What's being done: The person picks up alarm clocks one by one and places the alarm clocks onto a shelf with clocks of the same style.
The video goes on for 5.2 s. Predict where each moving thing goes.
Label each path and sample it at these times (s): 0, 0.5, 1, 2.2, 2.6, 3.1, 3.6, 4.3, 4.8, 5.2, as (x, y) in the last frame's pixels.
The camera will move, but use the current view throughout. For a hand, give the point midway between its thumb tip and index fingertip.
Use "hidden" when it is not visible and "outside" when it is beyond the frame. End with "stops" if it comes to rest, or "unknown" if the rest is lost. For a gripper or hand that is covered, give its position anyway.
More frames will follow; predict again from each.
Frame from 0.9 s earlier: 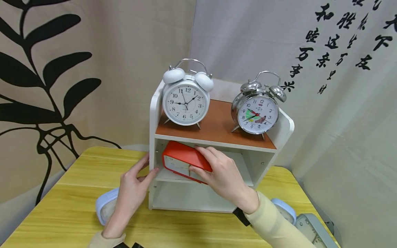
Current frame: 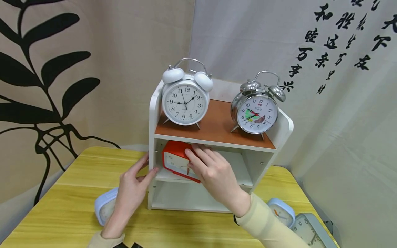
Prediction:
red rectangular alarm clock: (189, 162) (189, 161) (188, 161) (184, 158) stops
right hand: (184, 157) (187, 162) (188, 158) (184, 155) (182, 155) (182, 154) (181, 153) (180, 155) (176, 166) (181, 175)

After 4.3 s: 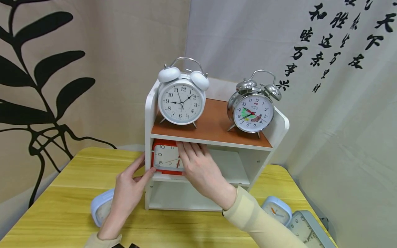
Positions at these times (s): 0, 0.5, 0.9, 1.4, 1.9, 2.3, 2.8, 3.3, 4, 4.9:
right hand: (177, 155) (173, 166) (178, 175) (197, 180) (228, 184) (251, 188) (267, 192) (283, 196) (295, 207) (305, 225)

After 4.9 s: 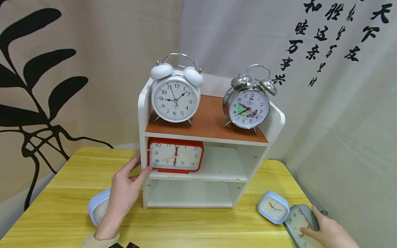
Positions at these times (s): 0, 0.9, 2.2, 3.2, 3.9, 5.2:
gray-green rectangular alarm clock: (307, 230) (310, 226) (286, 210) (247, 194) (228, 178) (220, 170)
right hand: (303, 219) (309, 219) (283, 202) (244, 188) (230, 178) (221, 168)

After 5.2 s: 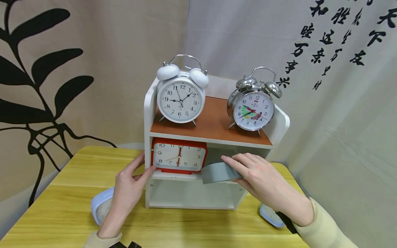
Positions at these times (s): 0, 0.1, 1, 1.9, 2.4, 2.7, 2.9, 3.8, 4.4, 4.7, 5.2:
gray-green rectangular alarm clock: (228, 171) (228, 171) (228, 167) (227, 165) (229, 165) (230, 165) (231, 164) (232, 163) stops
right hand: (225, 170) (225, 170) (223, 164) (220, 163) (222, 163) (223, 162) (223, 162) (223, 159) stops

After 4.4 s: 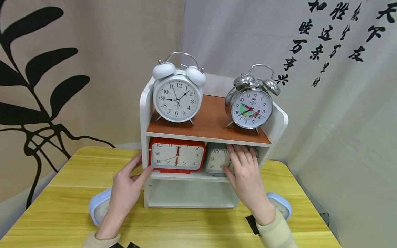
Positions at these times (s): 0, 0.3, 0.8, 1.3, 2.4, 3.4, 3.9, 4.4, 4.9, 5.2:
right hand: (221, 156) (220, 156) (220, 156) (220, 155) (221, 167) (257, 176) (271, 172) (271, 182) (268, 192) (268, 194)

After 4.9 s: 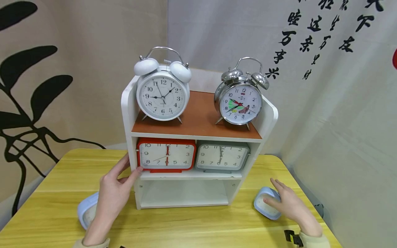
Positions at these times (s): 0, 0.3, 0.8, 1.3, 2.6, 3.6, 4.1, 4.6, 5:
small light blue square alarm clock: (269, 203) (268, 203) (267, 203) (265, 203) (235, 208) (192, 203) (180, 200) (170, 197) (165, 196)
right hand: (262, 188) (262, 189) (261, 192) (258, 194) (227, 203) (188, 204) (174, 200) (164, 196) (157, 194)

